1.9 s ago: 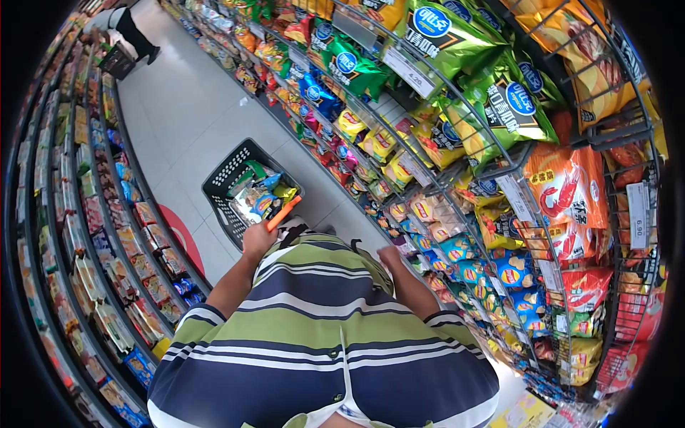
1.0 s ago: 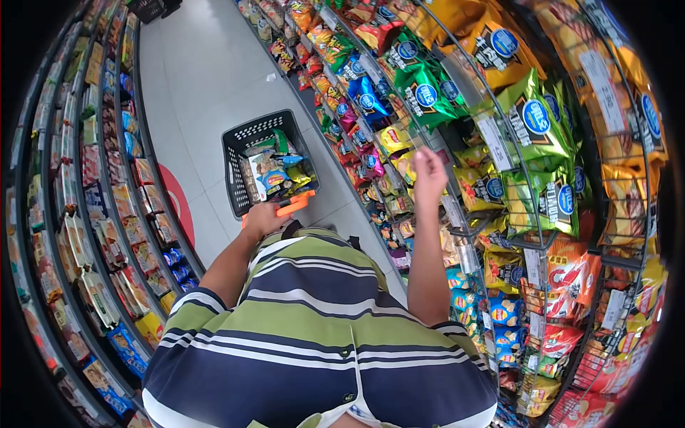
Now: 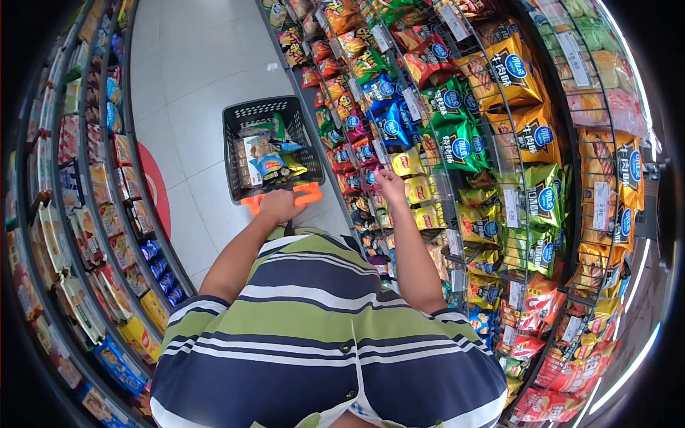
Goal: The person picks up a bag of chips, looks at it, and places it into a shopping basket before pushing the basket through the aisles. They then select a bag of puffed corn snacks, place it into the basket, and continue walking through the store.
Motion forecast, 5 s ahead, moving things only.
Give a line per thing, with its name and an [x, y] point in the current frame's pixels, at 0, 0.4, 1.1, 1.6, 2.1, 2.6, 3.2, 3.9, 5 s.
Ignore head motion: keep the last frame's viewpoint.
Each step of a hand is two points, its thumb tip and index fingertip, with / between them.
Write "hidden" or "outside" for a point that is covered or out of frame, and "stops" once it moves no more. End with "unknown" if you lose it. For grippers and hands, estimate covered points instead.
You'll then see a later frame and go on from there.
black shopping basket with orange handle: [273, 149] [270, 134] [269, 121] [266, 114] [262, 113] [262, 111] [251, 106] stops
blue bag of chips: [394, 126] [394, 126] [389, 120] [386, 125] [392, 134] [365, 145] [310, 120] [308, 130] [223, 119]
left hand: [305, 208]/[292, 205] [303, 184]/[289, 183] [306, 163]/[291, 163] [306, 150]/[290, 152] [300, 150]/[287, 153] [301, 149]/[289, 150] [306, 82]/[305, 83] [304, 92]/[303, 99] [222, 121]/[217, 126]
right hand: [374, 172]/[377, 171] [376, 166]/[396, 164] [389, 133]/[412, 127] [390, 136]/[405, 129] [403, 148]/[405, 147] [389, 152]/[389, 143] [340, 91]/[339, 88] [336, 92]/[334, 95] [330, 151]/[330, 153]

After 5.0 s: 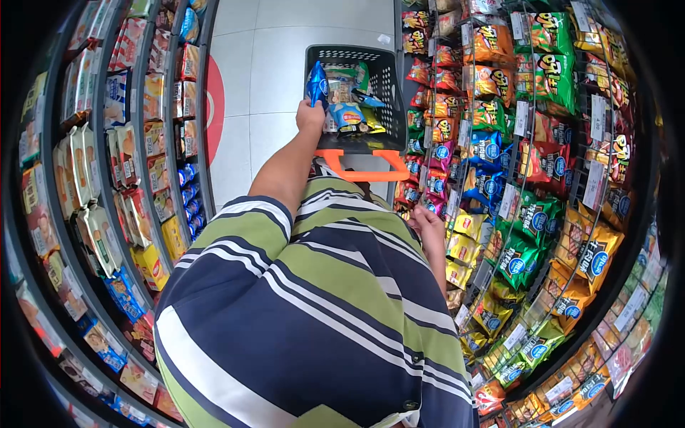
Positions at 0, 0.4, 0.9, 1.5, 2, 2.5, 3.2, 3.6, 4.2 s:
black shopping basket with orange handle: [354, 101] [354, 101] [368, 106] [385, 118] [389, 119] [381, 111] [375, 106] stops
blue bag of chips: [317, 86] [329, 100] stops
left hand: [319, 103]/[310, 103] [333, 127]/[334, 131] [400, 184]/[390, 175] [380, 179]/[372, 173] [375, 190]/[364, 177] [382, 186]/[370, 179] [382, 180]/[375, 173] stops
right hand: [417, 210]/[415, 207] [416, 214]/[414, 211] [410, 218]/[409, 216] [386, 179]/[386, 168] [376, 192]/[382, 176] [384, 183]/[386, 172] [384, 174]/[385, 168] stops

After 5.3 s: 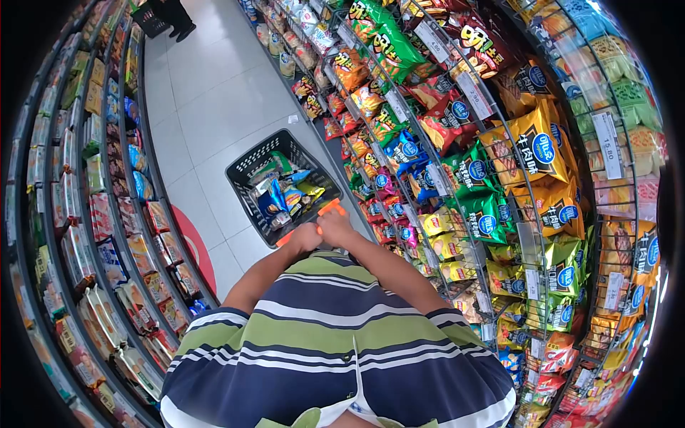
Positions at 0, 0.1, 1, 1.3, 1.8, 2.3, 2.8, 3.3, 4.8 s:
black shopping basket with orange handle: [283, 187] [282, 188] [279, 184] [280, 183] [274, 175] [264, 163] [261, 149] [259, 127] [245, 95]
left hand: [325, 234]/[319, 232] [324, 234]/[318, 232] [322, 234]/[317, 231] [322, 232]/[315, 232] [313, 224]/[309, 224] [301, 212]/[298, 212] [291, 198]/[287, 197] [281, 180]/[273, 183] [251, 142]/[248, 140]
right hand: [323, 231]/[322, 225] [323, 231]/[322, 225] [322, 233]/[321, 225] [320, 231]/[320, 224] [313, 223]/[313, 215] [303, 211]/[303, 205] [292, 198]/[293, 193] [278, 174]/[282, 173] [257, 146]/[259, 145]

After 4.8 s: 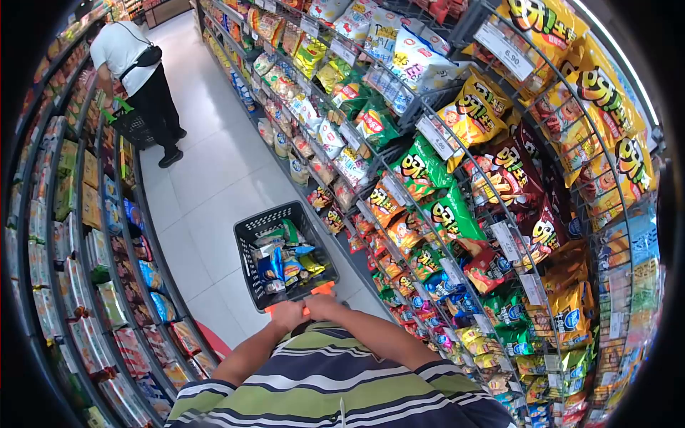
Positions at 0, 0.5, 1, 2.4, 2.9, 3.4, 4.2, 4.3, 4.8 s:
right hand: [313, 315]/[312, 310] [311, 315]/[312, 311] [315, 310]/[315, 305] [317, 312]/[317, 307] [318, 310]/[316, 307] [367, 266]/[373, 259] [460, 228]/[469, 225] [461, 227]/[469, 224] [465, 227]/[463, 226]

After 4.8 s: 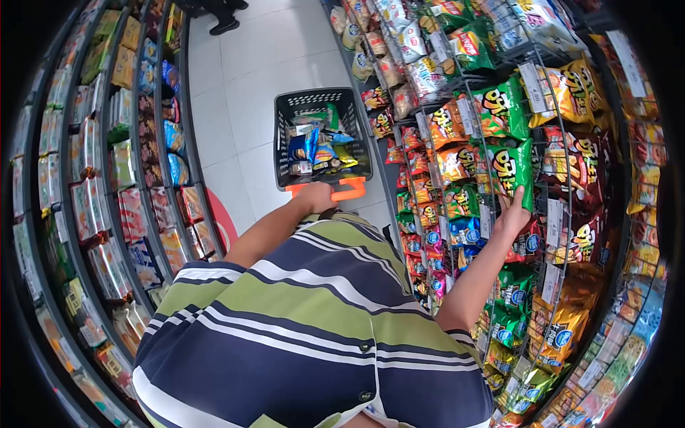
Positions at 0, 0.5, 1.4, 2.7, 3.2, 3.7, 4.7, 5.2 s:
black shopping basket with orange handle: [322, 138] [318, 137] [322, 132] [299, 129] [301, 125] [298, 122] [297, 81] [305, 67]
green bag of puffed snacks: [510, 171] [511, 179] [430, 164] [300, 17] stops
left hand: [335, 205]/[330, 200] [334, 204]/[329, 200] [344, 192]/[339, 188] [343, 208]/[338, 206] [343, 190]/[341, 191] [340, 186]/[339, 185] [324, 137]/[315, 138] [311, 127]/[306, 129]
right hand: [520, 187]/[517, 186] [519, 203]/[512, 204] [478, 168]/[467, 169] [341, 166]/[346, 172] [342, 180]/[342, 180] [346, 183]/[349, 179] [328, 134]/[331, 133] [317, 121]/[322, 122]

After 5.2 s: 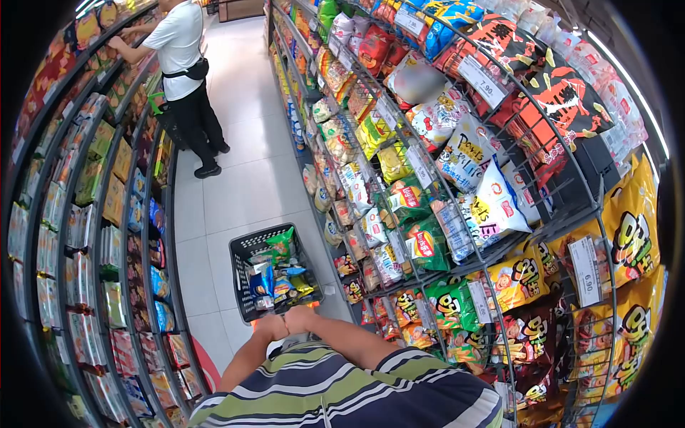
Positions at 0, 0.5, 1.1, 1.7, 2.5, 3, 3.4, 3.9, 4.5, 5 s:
black shopping basket with orange handle: [275, 271] [280, 266] [274, 251] [261, 236] [255, 230] [256, 220] [258, 210] [260, 202] [261, 197] [258, 196]
left hand: [284, 329]/[281, 327] [285, 328]/[280, 326] [283, 306]/[275, 306] [264, 288]/[261, 287] [263, 280]/[258, 280] [258, 269]/[255, 269] [257, 257]/[255, 257] [258, 249]/[254, 249] [257, 244]/[253, 246] [257, 241]/[254, 243]
right hand: [289, 328]/[294, 326] [293, 324]/[295, 322] [287, 303]/[289, 302] [273, 289]/[276, 288] [268, 280]/[272, 281] [263, 270]/[266, 270] [263, 259]/[265, 258] [263, 247]/[266, 248] [262, 243]/[266, 244] [265, 240]/[267, 241]

